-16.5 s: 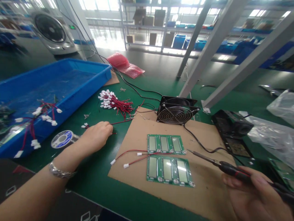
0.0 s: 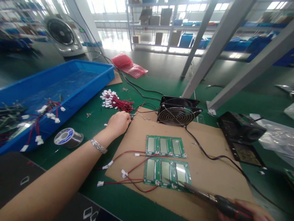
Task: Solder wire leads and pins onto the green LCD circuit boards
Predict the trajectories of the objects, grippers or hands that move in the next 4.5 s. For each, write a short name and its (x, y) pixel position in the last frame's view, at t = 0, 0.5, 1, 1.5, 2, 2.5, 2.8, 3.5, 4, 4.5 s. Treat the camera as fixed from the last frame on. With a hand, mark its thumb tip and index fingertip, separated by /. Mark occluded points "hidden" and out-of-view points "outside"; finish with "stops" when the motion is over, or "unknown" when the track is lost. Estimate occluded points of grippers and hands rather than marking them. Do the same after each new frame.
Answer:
black and red soldering iron: hidden (247, 219) outside outside outside outside outside outside outside outside
red-black wire lead with white connector: (127, 117) (142, 171) (150, 192) (149, 187) stops
left hand: (131, 119)/(129, 121) (147, 167)/(146, 173) (160, 188)/(164, 199) (175, 186)/(175, 192) (174, 186)/(173, 195) (174, 185)/(172, 195) (174, 185)/(172, 195) (173, 185)/(172, 195) (173, 185)/(171, 196) (175, 188)/(173, 193)

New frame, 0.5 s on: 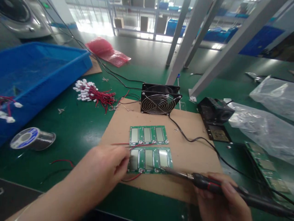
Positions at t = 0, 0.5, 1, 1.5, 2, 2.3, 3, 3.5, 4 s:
black and red soldering iron: (214, 185) (221, 193) (226, 206) (212, 213) (209, 212) (208, 214) (214, 213) (218, 212) (225, 198)
red-black wire lead with white connector: (126, 161) (135, 179) (135, 174) stops
left hand: (126, 157)/(126, 163) (142, 174)/(145, 183) (156, 170)/(157, 175) (156, 170)/(155, 177) (156, 169)/(155, 178) (156, 169)/(155, 177) (156, 169)/(154, 178) (155, 169)/(154, 178) (157, 171)/(156, 176)
right hand: (219, 181)/(216, 178) (225, 187)/(220, 186) (226, 198)/(222, 200) (216, 215)/(211, 206) (211, 214)/(208, 204) (212, 214)/(209, 205) unknown

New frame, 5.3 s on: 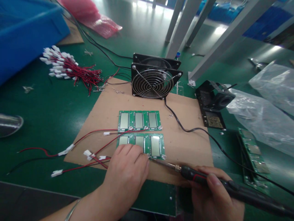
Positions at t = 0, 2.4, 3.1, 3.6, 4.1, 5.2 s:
black and red soldering iron: (204, 180) (266, 136) (238, 115) (234, 115) stops
green three-LCD circuit board panel: (139, 120) (139, 120) (139, 120) (144, 121) (144, 121) (88, 117)
right hand: (205, 174)/(204, 174) (275, 136)/(268, 130) (238, 119)/(235, 112) (262, 123)/(260, 122) (195, 115)/(201, 113) (93, 78)/(89, 77)

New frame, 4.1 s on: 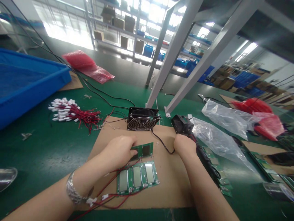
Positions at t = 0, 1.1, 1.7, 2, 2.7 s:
green three-LCD circuit board panel: (138, 152) (104, 160) (97, 159) (91, 161) (60, 142)
left hand: (134, 149)/(133, 147) (97, 139)/(109, 129) (94, 146)/(105, 130) (85, 142)/(99, 127) (42, 127)/(55, 124)
right hand: (173, 140)/(176, 138) (112, 133)/(106, 131) (106, 133)/(105, 140) (99, 129)/(95, 134) (104, 131)/(110, 127)

